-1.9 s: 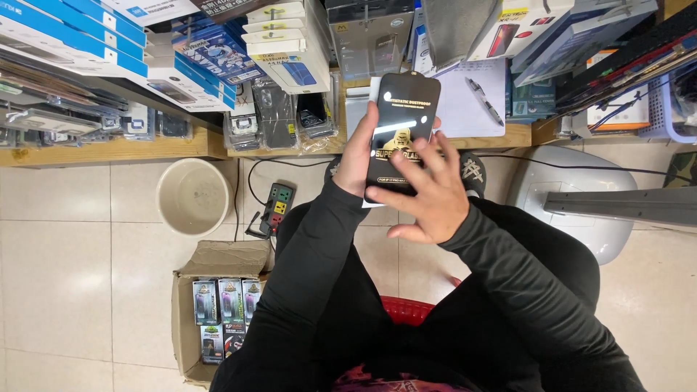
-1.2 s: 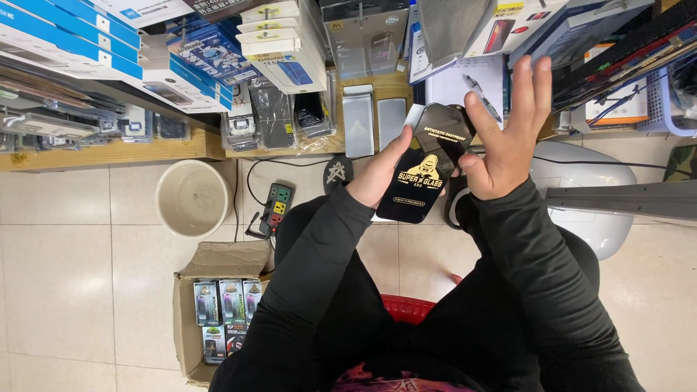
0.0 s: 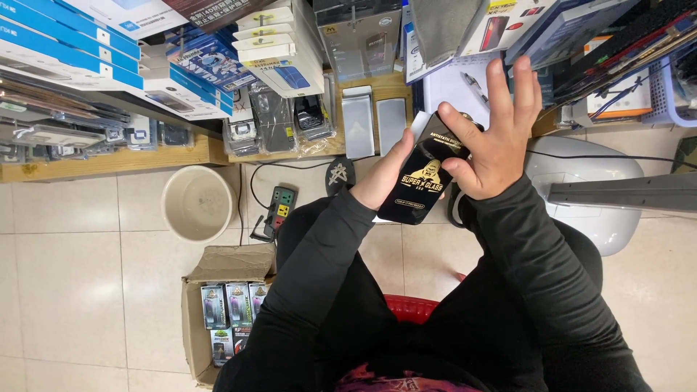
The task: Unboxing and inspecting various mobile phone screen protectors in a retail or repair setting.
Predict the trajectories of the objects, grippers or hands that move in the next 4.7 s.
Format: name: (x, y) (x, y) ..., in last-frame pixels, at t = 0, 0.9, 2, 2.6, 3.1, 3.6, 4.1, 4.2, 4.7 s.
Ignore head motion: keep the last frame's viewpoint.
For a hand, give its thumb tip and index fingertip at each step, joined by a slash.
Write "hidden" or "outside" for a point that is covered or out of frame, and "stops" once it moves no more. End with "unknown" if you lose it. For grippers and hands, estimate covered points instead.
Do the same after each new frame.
black Super Glass screen protector: (428, 169) (380, 129) (406, 141) (436, 162) (417, 160) (410, 154) (421, 151) (421, 151) (375, 129)
white protective sleeve: (416, 126) hidden (381, 148) (392, 139) (402, 130) (392, 124) (384, 115) (383, 110) (334, 97)
left hand: (410, 130)/(452, 140) (337, 94)/(408, 97) (372, 106)/(420, 105) (416, 127)/(458, 143) (397, 129)/(426, 104) (386, 127)/(417, 100) (383, 122)/(428, 123) (382, 119)/(421, 113) (338, 97)/(385, 84)
right hand: (449, 169)/(443, 107) (373, 242)/(350, 198) (417, 202)/(390, 157) (461, 148)/(452, 85) (411, 159)/(397, 99) (419, 142)/(408, 84) (459, 131)/(442, 77) (458, 131)/(444, 76) (426, 171)/(400, 120)

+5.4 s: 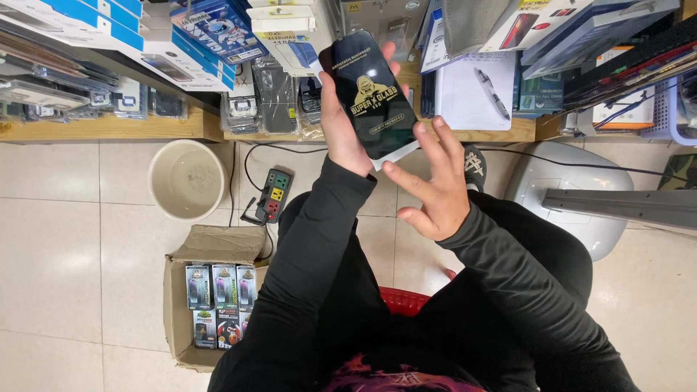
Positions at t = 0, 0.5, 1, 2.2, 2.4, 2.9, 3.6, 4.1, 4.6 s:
black Super Glass screen protector: (369, 96) (367, 96) (373, 100) (454, 148) (454, 145) (488, 151) (488, 148) stops
white protective sleeve: (390, 157) (391, 154) (390, 161) (440, 139) (440, 134) (417, 121) (424, 142) stops
left hand: (322, 73)/(375, 47) (316, 76)/(342, 44) (325, 77)/(342, 44) (474, 157)/(473, 91) (475, 159)/(456, 77) (441, 117)/(433, 71) (451, 132)/(466, 96) (446, 119)/(460, 109) (444, 116)/(461, 95)
right hand: (404, 216)/(383, 165) (429, 187)/(421, 132) (407, 210)/(396, 156) (512, 132)/(490, 88) (472, 128)/(479, 77) (562, 108)/(504, 72) (560, 106)/(499, 77) (560, 102)/(494, 75) (552, 112)/(488, 81)

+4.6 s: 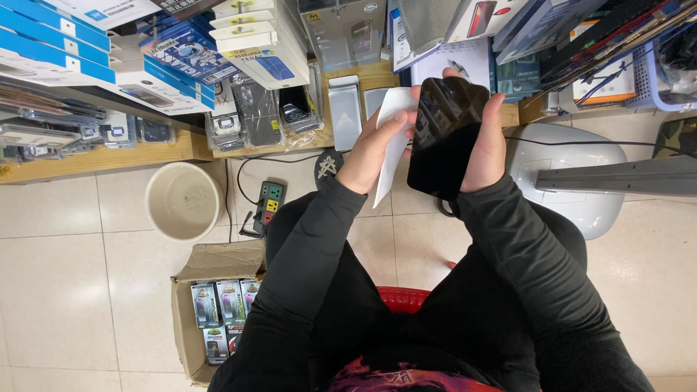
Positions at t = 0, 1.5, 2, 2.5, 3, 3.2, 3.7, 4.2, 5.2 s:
black Super Glass screen protector: (446, 137) (449, 139) (453, 140) (440, 119) (403, 126) (400, 127) (379, 114) stops
white protective sleeve: (393, 142) (394, 142) (391, 128) (420, 130) (387, 194) (386, 195) (377, 189) (346, 144) (343, 143)
left hand: (404, 112)/(422, 90) (404, 115)/(415, 90) (406, 118)/(409, 83) (443, 145)/(422, 89) (371, 116)/(424, 95) (362, 109)/(429, 98) (347, 90)/(401, 77) (341, 88)/(399, 83) (342, 91)/(403, 88)
right hand: (502, 97)/(444, 73) (507, 87)/(444, 66) (512, 92)/(453, 69) (465, 110)/(462, 63) (453, 95)/(453, 101) (461, 88)/(459, 131) (458, 113)/(465, 137) (369, 214)/(346, 172) (367, 228)/(344, 184)

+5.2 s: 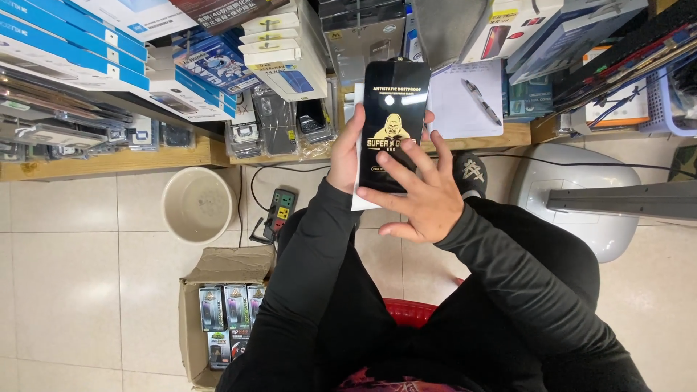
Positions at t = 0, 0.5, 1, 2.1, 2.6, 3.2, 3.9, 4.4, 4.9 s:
black Super Glass screen protector: (392, 128) (416, 145) (416, 148) (372, 115) (454, 135) (497, 103) (491, 107) (494, 106) (480, 113)
white protective sleeve: (359, 152) (377, 168) (380, 170) (362, 181) (425, 144) (413, 130) (413, 136) (421, 131) (425, 145)
left hand: (361, 104)/(419, 103) (391, 123)/(433, 133) (398, 127)/(438, 130) (347, 100)/(383, 82) (432, 141)/(445, 113) (410, 130)/(416, 120) (417, 131)/(422, 130) (417, 132)/(426, 131) (442, 150)/(440, 140)
right hand: (379, 236)/(358, 192) (449, 168)/(439, 112) (452, 161)/(460, 96) (407, 181)/(400, 133) (476, 115)/(493, 70) (565, 87)/(549, 65) (526, 92)/(563, 74) (510, 98)/(563, 71) (488, 99)/(529, 71)

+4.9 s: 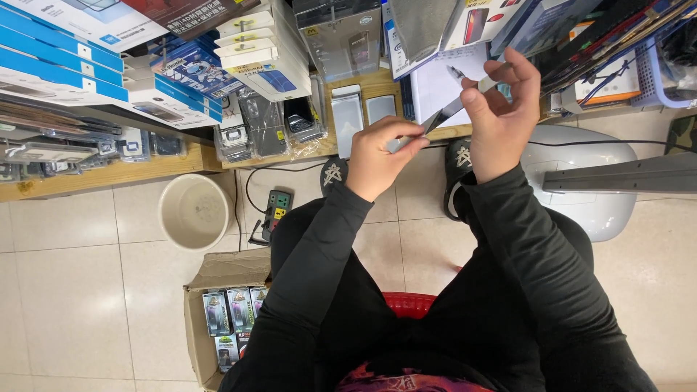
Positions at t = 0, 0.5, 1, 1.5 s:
black Super Glass screen protector: (460, 101) (438, 116) hidden hidden
white protective sleeve: (408, 137) (407, 159) (389, 174) (403, 162)
left hand: (426, 141)/(423, 131) (439, 152)/(439, 114) (413, 127)/(422, 129) (413, 144)/(434, 138)
right hand: (466, 86)/(506, 54) (462, 99)/(455, 65) (406, 145)/(408, 119) (427, 122)/(429, 114)

